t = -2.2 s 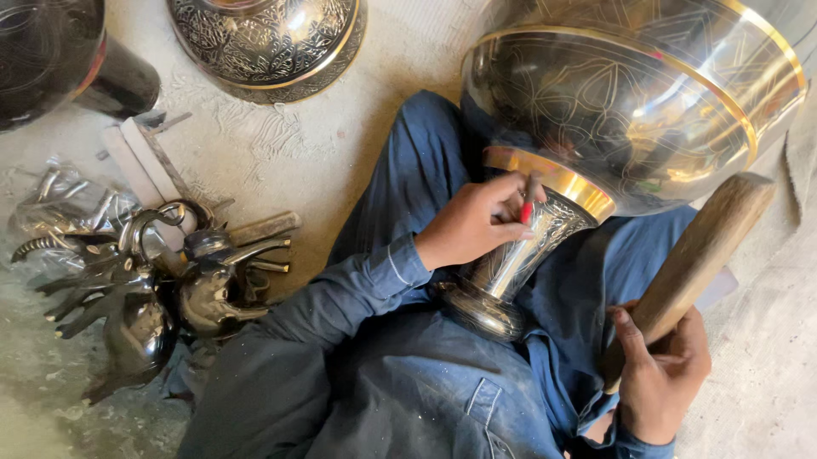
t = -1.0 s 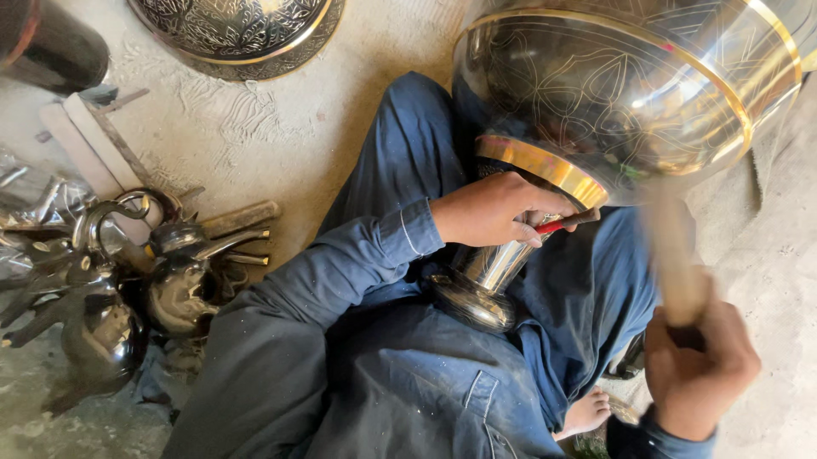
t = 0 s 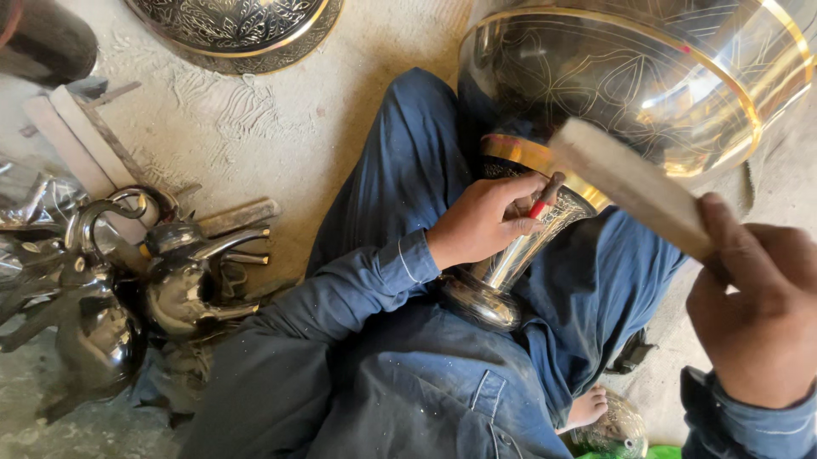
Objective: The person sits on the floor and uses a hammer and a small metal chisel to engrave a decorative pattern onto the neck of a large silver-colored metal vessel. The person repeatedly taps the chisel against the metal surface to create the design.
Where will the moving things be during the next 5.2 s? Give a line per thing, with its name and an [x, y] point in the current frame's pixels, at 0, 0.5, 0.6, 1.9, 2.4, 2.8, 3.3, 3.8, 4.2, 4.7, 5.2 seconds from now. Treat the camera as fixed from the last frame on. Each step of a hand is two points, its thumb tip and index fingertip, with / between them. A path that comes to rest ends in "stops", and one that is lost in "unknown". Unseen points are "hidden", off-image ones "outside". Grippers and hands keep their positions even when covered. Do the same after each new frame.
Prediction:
wooden mallet stick: [651, 204] [629, 201] [632, 199] [643, 205] [635, 203] [652, 192] [633, 214] [639, 230] [668, 228] [663, 254] [693, 279]
small metal chisel with red band: [543, 204] [529, 207] [527, 207] [528, 206] [521, 208] [532, 201] [527, 205] [523, 211] [549, 201] [561, 214] [565, 223]
left hand: [542, 227]/[551, 196] [536, 225]/[535, 194] [535, 225]/[531, 198] [536, 224]/[530, 207] [535, 225]/[513, 215] [539, 224]/[541, 196] [537, 222]/[529, 204] [537, 223]/[520, 212] [540, 225]/[563, 176] [538, 235]/[576, 207] [540, 244]/[580, 229]
right hand: [719, 253]/[719, 204] [718, 254]/[681, 205] [721, 246]/[691, 193] [734, 249]/[704, 191] [721, 260]/[684, 198] [732, 253]/[710, 203] [725, 270]/[693, 208] [719, 294]/[695, 230] [671, 284]/[718, 243] [674, 307]/[704, 270] [654, 310]/[688, 291]

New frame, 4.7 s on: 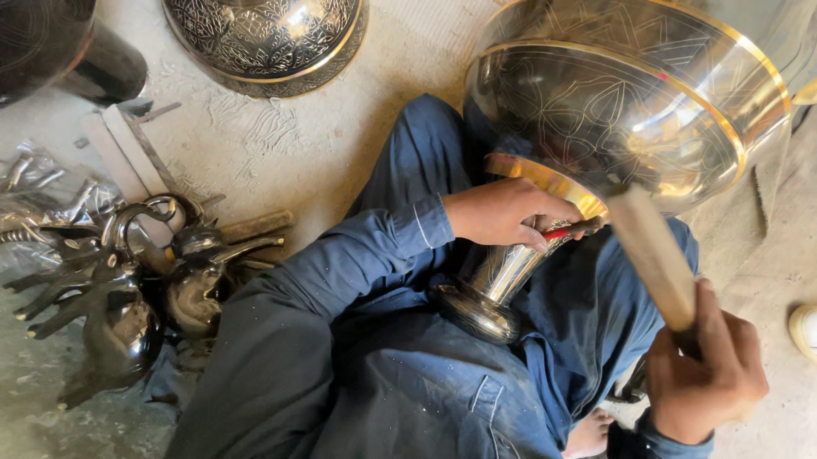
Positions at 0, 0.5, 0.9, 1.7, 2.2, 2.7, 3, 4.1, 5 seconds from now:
wooden mallet stick: [664, 274] [696, 301] [667, 269] [682, 285] [622, 298] [488, 302] [493, 281] [563, 286] [630, 276]
small metal chisel with red band: [562, 232] [566, 241] [555, 210] [567, 230] [491, 176] [462, 214] [462, 204] [462, 156] [531, 220]
large engraved silver vessel with gold bands: [591, 148] [591, 148] [591, 148] [591, 148] [591, 148] [564, 156] [586, 149] [592, 141] [595, 148]
left hand: [540, 252]/[577, 226] [541, 261]/[580, 247] [540, 232]/[571, 189] [543, 248]/[579, 222] [497, 196]/[503, 183] [479, 224]/[485, 212] [483, 210]/[494, 196] [474, 159]/[475, 154] [536, 240]/[540, 215]
right hand: [677, 329]/[704, 291] [657, 332]/[690, 313] [655, 314]/[694, 280] [670, 315]/[703, 285] [597, 331]/[640, 308] [479, 321]/[506, 295] [480, 314]/[516, 275] [529, 308]/[534, 288] [585, 329]/[622, 301]

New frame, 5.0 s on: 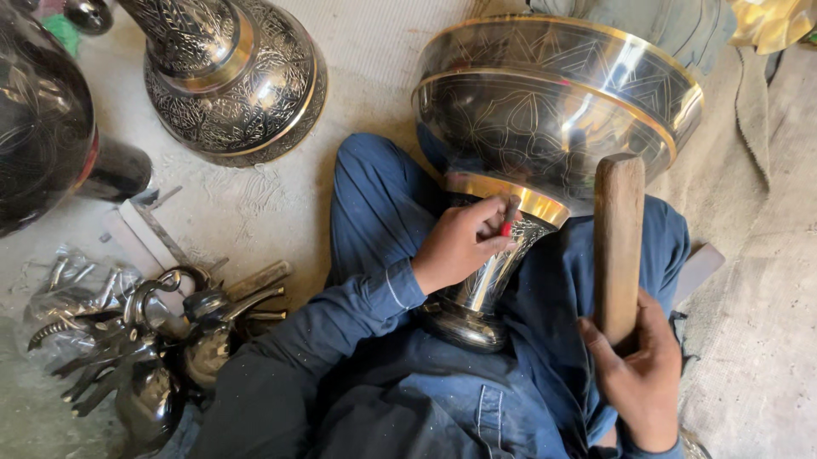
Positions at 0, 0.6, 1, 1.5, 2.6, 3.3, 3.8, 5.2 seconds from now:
wooden mallet stick: [618, 261] [635, 250] [646, 262] [629, 280] [630, 253] [653, 272] [651, 266] [651, 265]
small metal chisel with red band: [507, 226] [518, 227] [544, 233] [544, 237] [531, 234] [543, 244] [512, 236] [536, 248]
left hand: [515, 244]/[514, 218] [523, 242]/[530, 200] [538, 250]/[567, 215] [531, 254]/[562, 222] [521, 253]/[542, 215] [526, 266]/[555, 236] [513, 255]/[521, 215] [518, 269]/[549, 239]
right hand: [584, 324]/[616, 288] [645, 305]/[667, 258] [656, 333]/[674, 278] [640, 333]/[668, 289] [663, 308]/[676, 254] [629, 330]/[657, 284] [622, 312]/[667, 277] [620, 315]/[655, 274]

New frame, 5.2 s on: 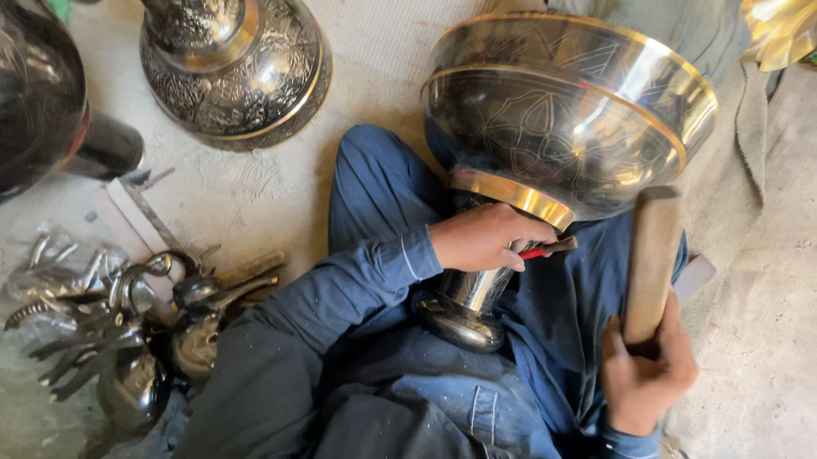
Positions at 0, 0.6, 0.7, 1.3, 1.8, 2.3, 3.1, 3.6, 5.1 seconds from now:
wooden mallet stick: [651, 274] [658, 241] [658, 237] [615, 260] [656, 252] [698, 267] [587, 178] [544, 152] [583, 193]
small metal chisel with red band: [537, 251] [504, 232] [505, 232] [534, 252] [532, 253] [490, 201] [516, 215] [489, 216] [513, 224]
left hand: [518, 272]/[551, 243] [510, 251]/[506, 216] [508, 253]/[509, 218] [520, 272]/[548, 239] [518, 273]/[543, 243] [501, 227]/[493, 201] [519, 239]/[523, 200] [506, 236]/[493, 215] [515, 247]/[513, 223]
right hand: [617, 322]/[655, 283] [583, 288]/[602, 286] [595, 285]/[624, 275] [624, 303]/[646, 289] [618, 295]/[639, 287] [601, 295]/[623, 275] [656, 210]/[629, 155] [631, 189]/[575, 142] [655, 226]/[615, 170]

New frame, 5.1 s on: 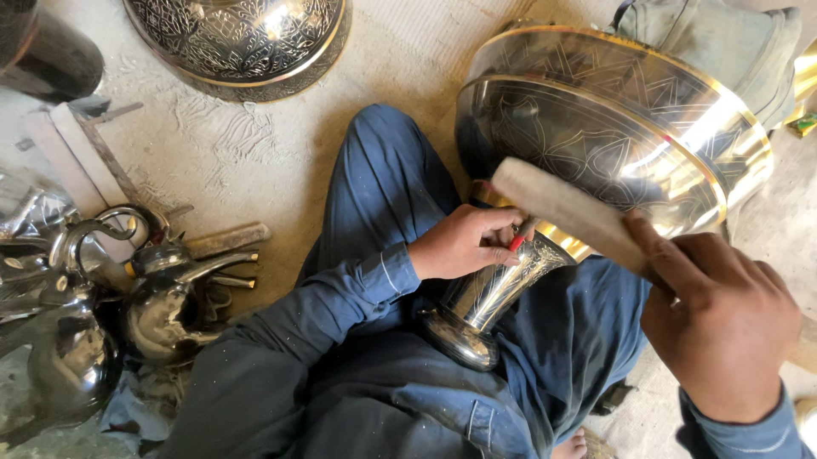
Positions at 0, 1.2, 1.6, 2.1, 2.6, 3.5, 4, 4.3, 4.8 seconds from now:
wooden mallet stick: [606, 229] [598, 232] [602, 220] [612, 238] [613, 253] [611, 249] [606, 242] [606, 272] [731, 345]
small metal chisel with red band: [518, 240] [495, 237] [494, 240] [508, 243] [508, 247] [508, 251] [506, 260] [505, 266] [454, 201]
left hand: [517, 263]/[519, 238] [506, 262]/[498, 241] [507, 265]/[498, 242] [511, 269]/[513, 249] [509, 271]/[509, 252] [508, 275]/[508, 256] [510, 280]/[510, 260] [505, 283]/[510, 265] [467, 220]/[463, 201]
right hand: [670, 275]/[648, 216] [649, 250]/[609, 202] [644, 245]/[617, 205] [644, 266]/[629, 228] [657, 280]/[629, 233] [662, 287]/[633, 229] [652, 289]/[633, 243] [654, 301]/[635, 252] [630, 346]/[676, 323]

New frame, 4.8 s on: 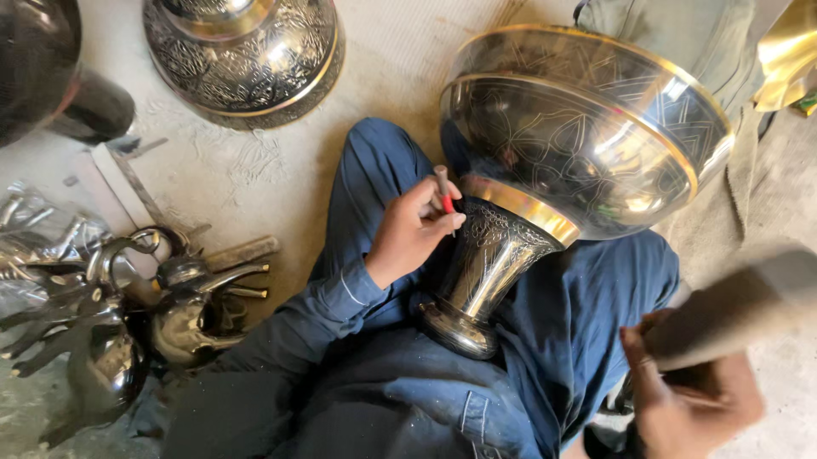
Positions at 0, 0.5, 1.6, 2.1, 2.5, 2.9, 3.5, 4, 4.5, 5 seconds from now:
wooden mallet stick: [728, 312] [625, 268] [614, 287] [619, 286] [639, 294] [655, 336] [655, 340] [642, 290] [664, 331] [603, 292]
small metal chisel with red band: [447, 200] [390, 190] [755, 69] [761, 103] [714, 118] [475, 194] [482, 207] [470, 205] [486, 231] [518, 238]
left hand: [460, 217]/[455, 199] [406, 197]/[402, 186] [772, 69]/[750, 66] [740, 110]/[745, 90] [703, 131]/[709, 105] [482, 207]/[486, 187] [491, 228]/[487, 201] [481, 219]/[477, 192] [497, 253]/[495, 220] [519, 260]/[528, 227]
right hand: [627, 324]/[670, 296] [554, 300]/[565, 304] [548, 313]/[558, 305] [547, 312]/[555, 308] [555, 329]/[565, 323] [559, 340]/[575, 339] [553, 341]/[565, 347] [573, 325]/[589, 310] [573, 344]/[602, 325] [564, 339]/[596, 312]

